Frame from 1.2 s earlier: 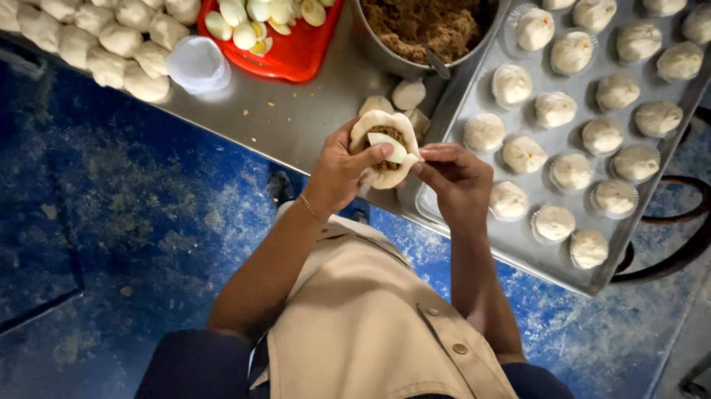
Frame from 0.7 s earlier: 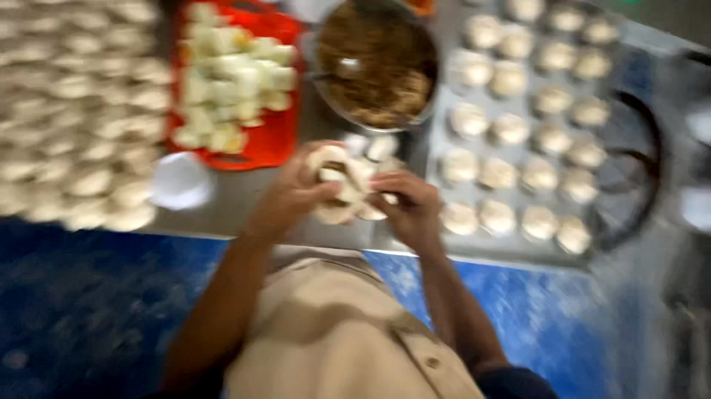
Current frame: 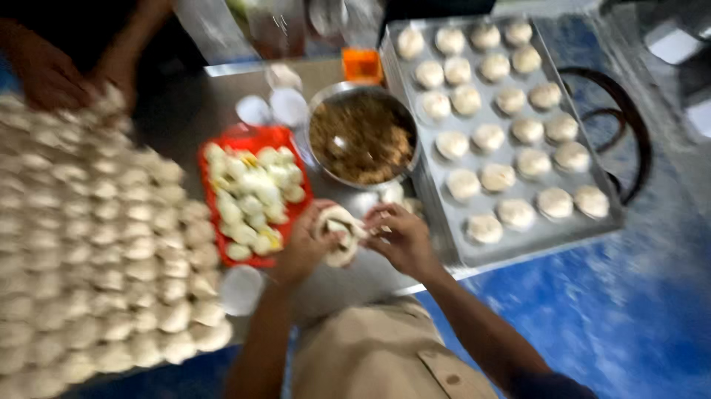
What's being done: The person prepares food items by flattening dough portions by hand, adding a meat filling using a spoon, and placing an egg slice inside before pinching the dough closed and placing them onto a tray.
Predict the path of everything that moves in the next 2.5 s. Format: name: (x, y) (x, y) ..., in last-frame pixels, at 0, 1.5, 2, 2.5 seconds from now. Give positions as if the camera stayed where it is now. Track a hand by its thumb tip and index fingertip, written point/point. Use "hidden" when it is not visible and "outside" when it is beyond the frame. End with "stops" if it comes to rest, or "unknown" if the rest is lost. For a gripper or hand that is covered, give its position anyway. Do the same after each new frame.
dough wrapper with meat and egg filling: (340, 234) (355, 226) (328, 222) (314, 221)
left hand: (343, 233)/(338, 207) (368, 231)/(345, 201) (339, 222)/(312, 200) (324, 217)/(303, 200)
right hand: (366, 244)/(366, 226) (380, 221)/(369, 206) (351, 218)/(334, 196) (340, 222)/(325, 187)

